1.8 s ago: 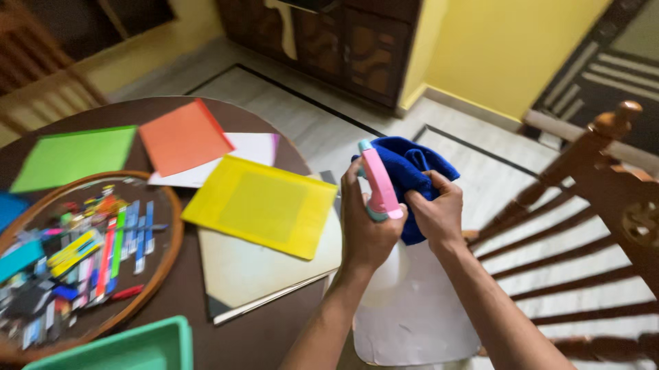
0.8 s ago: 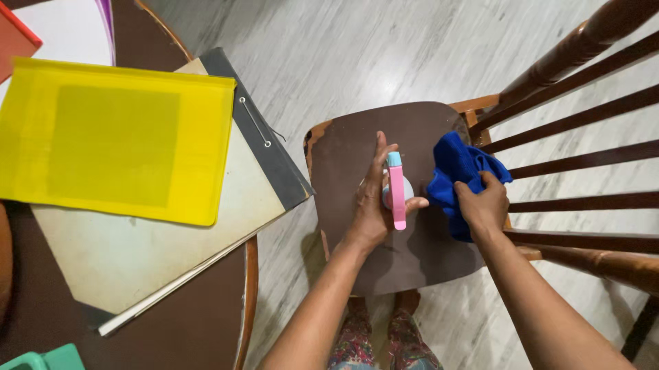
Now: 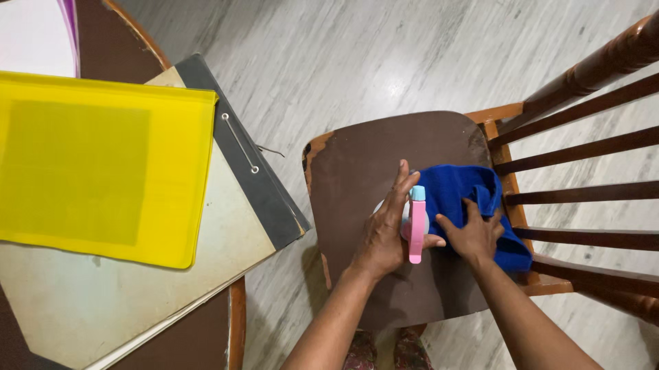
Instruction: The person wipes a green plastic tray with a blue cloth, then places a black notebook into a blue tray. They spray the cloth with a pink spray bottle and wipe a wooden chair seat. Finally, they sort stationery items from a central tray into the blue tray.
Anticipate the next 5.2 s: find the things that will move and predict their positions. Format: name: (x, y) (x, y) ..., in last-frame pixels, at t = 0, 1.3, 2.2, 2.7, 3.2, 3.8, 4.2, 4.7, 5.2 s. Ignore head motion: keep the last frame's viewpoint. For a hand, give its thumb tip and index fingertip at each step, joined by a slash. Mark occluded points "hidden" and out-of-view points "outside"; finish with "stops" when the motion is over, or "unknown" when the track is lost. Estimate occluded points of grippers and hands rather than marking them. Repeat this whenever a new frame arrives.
spray bottle with pink trigger: (415, 222) (122, 272) stops
blue cloth: (474, 211) (422, 233) stops
left hand: (446, 246)/(413, 172) outside/(54, 309) outside outside outside outside outside outside outside
right hand: (437, 218)/(466, 198) (285, 255)/(307, 201) outside outside outside outside outside outside outside

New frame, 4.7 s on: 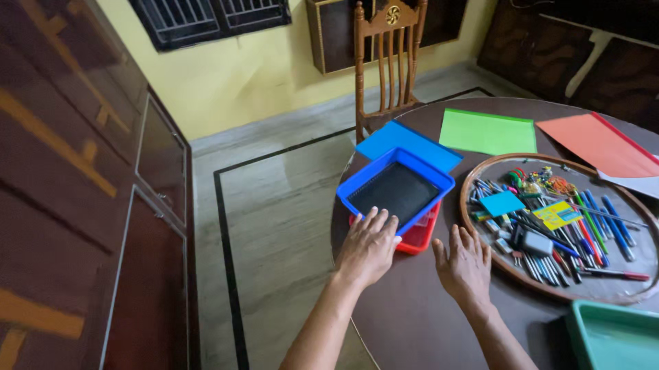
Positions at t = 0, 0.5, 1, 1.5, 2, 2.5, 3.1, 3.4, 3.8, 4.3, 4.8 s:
blue tray with black notebook: (395, 192) (395, 192) (395, 192) (398, 212) (417, 235) (458, 319) (469, 351) (470, 349) (475, 354) stops
small gray square case: (536, 244) (536, 244) (536, 244) (536, 244) (536, 244) (536, 244) (536, 244) (536, 244) (536, 244) (553, 259) hidden
left hand: (398, 238)/(391, 217) (371, 186)/(373, 170) (380, 177)/(385, 165) (388, 184)/(397, 168) (408, 192)/(421, 184) (461, 264)/(467, 252) (468, 296)/(471, 278) (476, 290)/(474, 278) (517, 272)/(522, 262) (542, 272)/(551, 268) (540, 279)/(554, 274)
right hand: (435, 244)/(457, 226) (412, 201)/(438, 190) (412, 193)/(442, 191) (425, 210)/(451, 205) (454, 244)/(480, 231) (517, 344)/(547, 337) outside/(557, 365) (539, 354)/(563, 355) (549, 290)/(565, 290) (539, 275)/(559, 271) (553, 279)/(568, 281)

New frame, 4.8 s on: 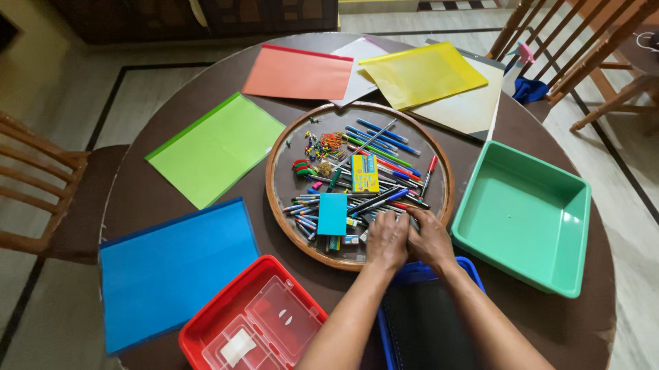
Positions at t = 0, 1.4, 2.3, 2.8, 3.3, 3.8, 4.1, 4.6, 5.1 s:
small flat black case: hidden (367, 223) (375, 228) (408, 247) (450, 294) (448, 291) (439, 303) stops
left hand: (402, 231)/(405, 218) (406, 296)/(404, 286) (365, 240)/(367, 224) (398, 249)/(400, 238) (436, 285)/(441, 282) (436, 293)/(441, 288) (416, 263)/(421, 255) (392, 241)/(392, 236) (395, 243)/(394, 238)
right hand: (406, 220)/(409, 207) (413, 280)/(410, 271) (371, 233)/(375, 221) (405, 257)/(408, 240) (449, 309)/(457, 294) (448, 290)/(447, 282) (431, 268)/(431, 259) (397, 250)/(399, 242) (393, 247)/(401, 245)

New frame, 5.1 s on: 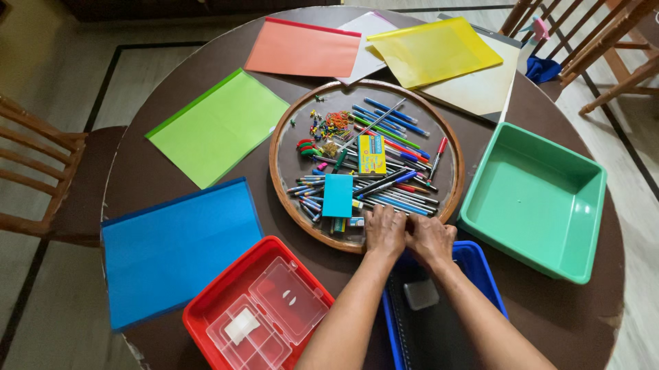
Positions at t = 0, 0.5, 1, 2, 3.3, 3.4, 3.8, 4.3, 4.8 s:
pink binder clip: hidden hidden (456, 329) hidden (445, 336) stops
small teal cardboard box: (338, 195) (338, 195) (338, 195) (338, 195) (340, 212) (339, 214) (332, 218) (310, 194) (286, 193)
left hand: (402, 225)/(401, 220) (429, 254)/(424, 248) (446, 320)/(442, 304) (354, 231)/(349, 216) (332, 228)/(333, 213) (335, 228)/(336, 215) (334, 215)/(322, 195) (308, 191)/(300, 169) (282, 189)/(278, 168)
right hand: (400, 228)/(408, 227) (439, 260)/(436, 254) (458, 317)/(454, 310) (375, 236)/(376, 227) (338, 222)/(344, 215) (338, 221)/(342, 216) (344, 212)/(338, 218) (347, 212)/(352, 209) (314, 218)/(318, 209)

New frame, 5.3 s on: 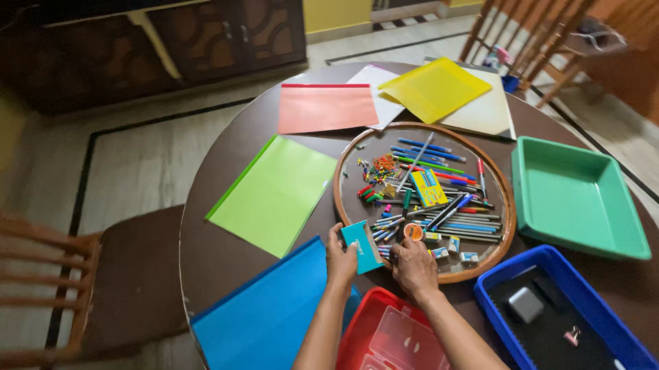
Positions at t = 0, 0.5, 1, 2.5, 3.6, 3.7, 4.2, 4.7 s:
small teal cardboard box: (361, 247) (360, 250) (360, 250) (369, 259) (387, 259) (385, 259) (387, 262) (373, 258)
short blue sketch pen: hidden hidden (393, 255) (394, 253) (408, 249) (411, 250) (400, 250) hidden
left hand: (355, 246)/(342, 225) (356, 247)/(349, 225) (354, 245)/(350, 220) (360, 250)/(367, 242) (378, 253)/(382, 236) (376, 252)/(380, 236) (377, 254)/(379, 241) (364, 252)/(368, 241)
right hand: (393, 261)/(392, 254) (391, 266)/(395, 255) (410, 250)/(413, 245) (391, 267)/(402, 262) (413, 245)/(412, 246) (422, 245)/(423, 246) (397, 248)/(399, 249) (395, 262)/(399, 257)

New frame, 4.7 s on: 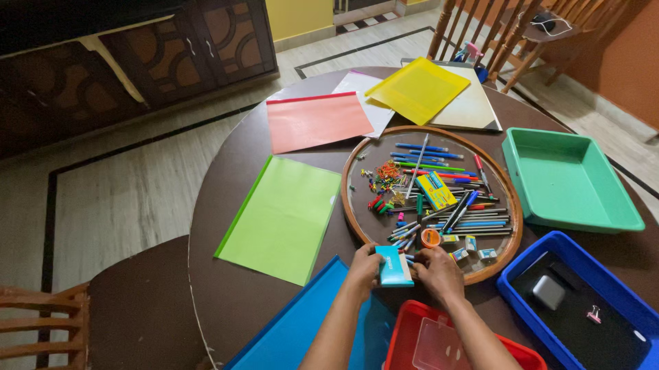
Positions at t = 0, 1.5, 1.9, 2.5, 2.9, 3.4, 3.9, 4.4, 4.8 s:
right hand: (415, 266)/(418, 259) (420, 253)/(422, 255) (415, 254)/(415, 256) (415, 254)/(410, 257) (418, 268)/(420, 257) (411, 271)/(414, 264) (415, 251)/(413, 250) (407, 257)/(409, 260) (407, 256)/(409, 252)

